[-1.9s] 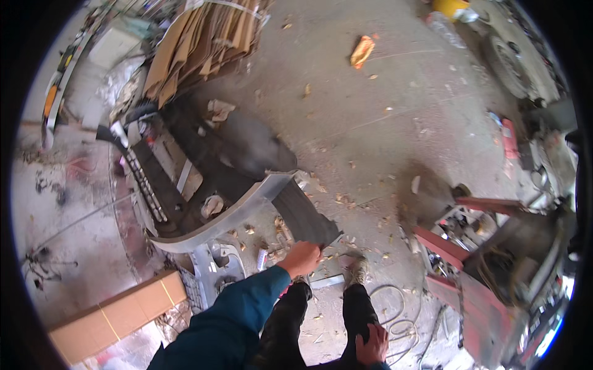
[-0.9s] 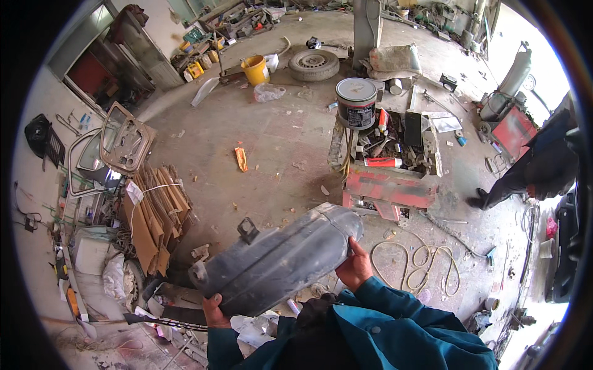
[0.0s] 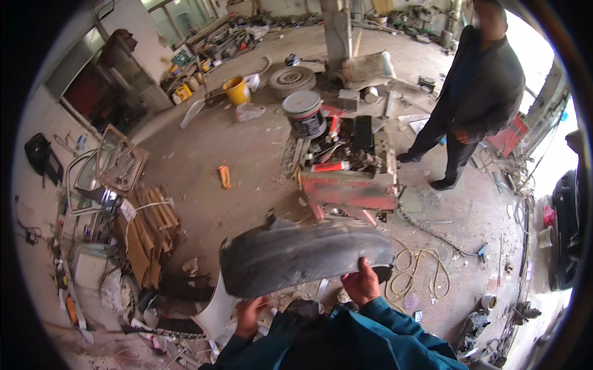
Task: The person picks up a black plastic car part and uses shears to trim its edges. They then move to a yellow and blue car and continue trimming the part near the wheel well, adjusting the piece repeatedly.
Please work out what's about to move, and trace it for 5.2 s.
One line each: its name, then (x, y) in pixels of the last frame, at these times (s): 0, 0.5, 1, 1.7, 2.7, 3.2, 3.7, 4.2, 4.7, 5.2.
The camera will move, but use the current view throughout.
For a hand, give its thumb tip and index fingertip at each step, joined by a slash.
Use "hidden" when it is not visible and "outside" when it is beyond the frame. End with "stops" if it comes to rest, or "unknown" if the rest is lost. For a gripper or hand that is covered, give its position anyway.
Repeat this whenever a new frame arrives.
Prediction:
black plastic fender liner: (304, 257) (289, 243) (283, 247) (345, 267) (383, 270) (342, 257) (291, 236) (261, 234) (227, 235) (192, 223)
left hand: (257, 297)/(262, 293) (268, 259)/(274, 248) (282, 284)/(288, 264) (328, 286)/(334, 273) (358, 305)/(361, 294) (322, 282)/(326, 273) (278, 262)/(285, 255) (242, 252)/(254, 245) (207, 256)/(218, 248) (178, 240)/(189, 234)
right hand: (365, 258)/(355, 255) (345, 285)/(327, 290) (297, 285)/(305, 251) (366, 317)/(372, 307) (393, 307)/(386, 310) (359, 303)/(357, 297) (338, 302)/(338, 296) (323, 296)/(330, 285) (292, 287)/(297, 277) (293, 272)/(294, 271)

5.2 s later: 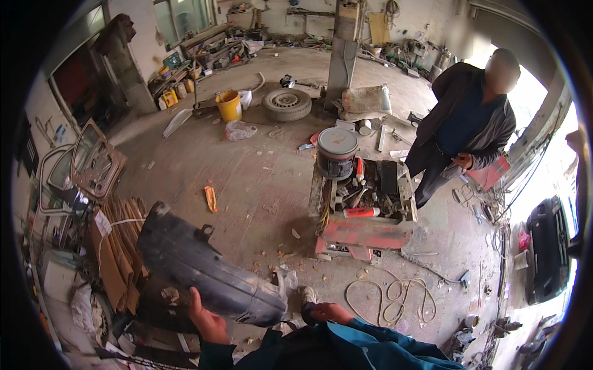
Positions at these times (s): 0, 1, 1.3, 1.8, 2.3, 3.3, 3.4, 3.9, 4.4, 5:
black plastic fender liner: (206, 268) (181, 152) (187, 115) (190, 102) (198, 72) (226, 42) (230, 40) (245, 32) (253, 28) (275, 22)
left hand: (191, 290)/(201, 280) (168, 156)/(176, 158) (177, 121)/(183, 125) (175, 101)/(180, 107) (190, 72)/(193, 76) (221, 40)/(222, 44) (225, 39)/(226, 42) (241, 31)/(241, 35) (251, 26)/(251, 29) (274, 21)/(273, 24)
right hand: (313, 314)/(312, 312) (260, 191)/(262, 193) (246, 160)/(248, 161) (251, 121)/(253, 126) (293, 139)/(295, 142) (295, 88)/(294, 90) (292, 88)/(291, 90) (283, 75)/(284, 79) (296, 66)/(295, 68) (306, 59)/(306, 61)

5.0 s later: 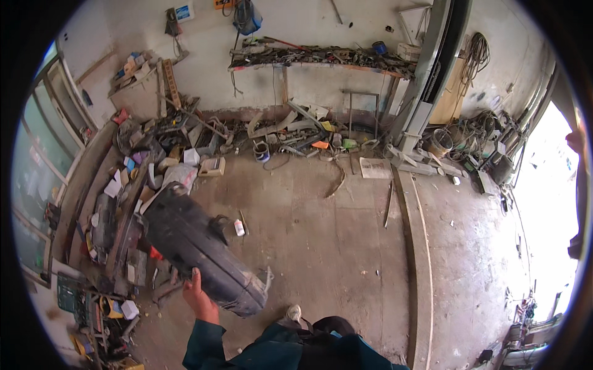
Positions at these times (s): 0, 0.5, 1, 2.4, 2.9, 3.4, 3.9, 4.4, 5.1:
black plastic fender liner: (202, 250) (282, 141) (302, 110) (323, 98) (338, 99) (356, 98) (357, 104) (355, 105) (360, 115)
metal shears: hidden hidden hidden (366, 54) (370, 113) (373, 122) (374, 120) (369, 124) (372, 120)
left hand: (195, 270)/(198, 269) (277, 153)/(274, 159) (299, 115)/(297, 123) (340, 104)/(336, 108) (351, 104)/(346, 112) (363, 97)/(358, 109) (359, 100)/(356, 113) (356, 101)/(355, 115) (357, 109)/(355, 122)
right hand: (363, 349)/(362, 352) (387, 260)/(384, 265) (397, 161)/(397, 163) (368, 59)/(364, 59) (375, 112)/(363, 111) (380, 120)/(368, 124) (380, 121)/(370, 125) (373, 124)/(364, 121) (378, 119)/(369, 117)

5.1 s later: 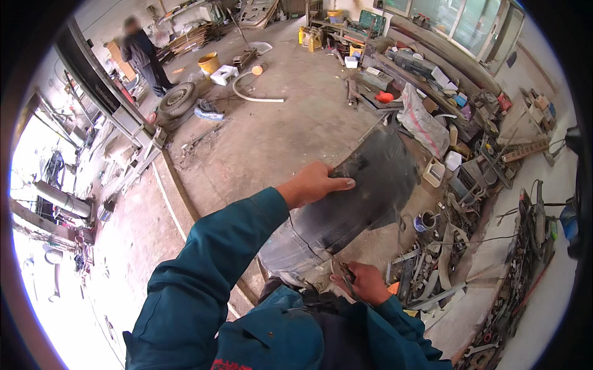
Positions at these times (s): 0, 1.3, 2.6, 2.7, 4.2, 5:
black plastic fender liner: (347, 203) (331, 206) (338, 177) (340, 179) (310, 191) (315, 195)
metal shears: (341, 273) (325, 265) (380, 265) (380, 267) (317, 247) (328, 238)
left hand: (353, 186)/(342, 189) (339, 184)/(324, 190) (321, 222)/(332, 197) (319, 222)/(331, 196) (280, 186)/(290, 180) (284, 194)/(293, 189)
right hand: (332, 280)/(350, 279) (315, 270)/(332, 267) (399, 273)/(402, 259) (402, 275)/(404, 260) (309, 243)/(301, 261) (321, 236)/(311, 257)

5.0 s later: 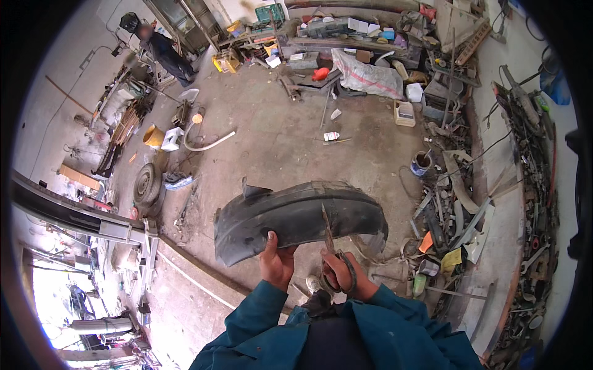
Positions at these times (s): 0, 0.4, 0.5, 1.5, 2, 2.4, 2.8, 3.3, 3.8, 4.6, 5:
black plastic fender liner: (298, 217) (284, 222) (285, 225) (277, 236) (264, 236) (269, 239) (265, 240) (259, 246) (254, 253) (257, 229) (260, 233)
metal shears: (332, 250) (329, 249) (328, 248) (318, 248) (314, 254) (311, 252) (307, 250) (301, 253) (315, 237) (300, 225) (306, 225)
left hand: (270, 234)/(276, 222) (267, 241)/(272, 227) (267, 242)/(271, 229) (260, 253)/(265, 239) (257, 260)/(257, 243) (253, 262)/(255, 245) (252, 263)/(257, 246) (250, 271)/(253, 255) (251, 272)/(254, 254) (254, 265)/(257, 254) (243, 256)/(248, 243)
right hand: (325, 252)/(326, 274) (328, 250)/(322, 276) (327, 247)/(321, 274) (319, 246)/(309, 276) (311, 257)/(313, 283) (310, 252)/(306, 279) (306, 246)/(300, 276) (294, 251)/(300, 278) (318, 229)/(309, 255) (287, 240)/(278, 229) (286, 237)/(281, 227)

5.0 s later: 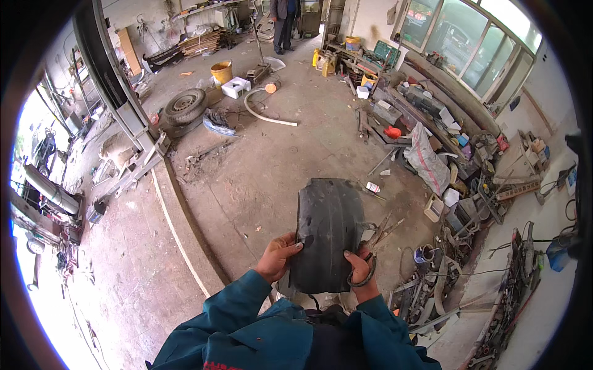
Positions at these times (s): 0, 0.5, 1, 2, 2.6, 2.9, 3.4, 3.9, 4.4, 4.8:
black plastic fender liner: (327, 235) (319, 218) (309, 221) (303, 232) (313, 245) (312, 243) (305, 235) (297, 266) (306, 276) (306, 276)
metal shears: (371, 252) (375, 237) (375, 248) (367, 253) (390, 236) (389, 241) (384, 244) (375, 257) (372, 308) hidden
left hand: (301, 245)/(307, 235) (306, 244)/(309, 230) (306, 253)/(309, 238) (302, 261)/(303, 245) (299, 265)/(306, 250) (284, 242)/(280, 230) (327, 269)/(328, 261) (294, 258)/(300, 252) (271, 314)/(271, 314) (300, 302)/(293, 303)
right hand: (348, 251)/(346, 240) (355, 244)/(354, 241) (359, 252)/(356, 247) (350, 258)/(347, 255) (380, 222)/(371, 218) (379, 229)/(375, 221) (373, 236)/(370, 236) (364, 255)/(361, 257) (364, 307)/(365, 313) (344, 328)/(353, 322)

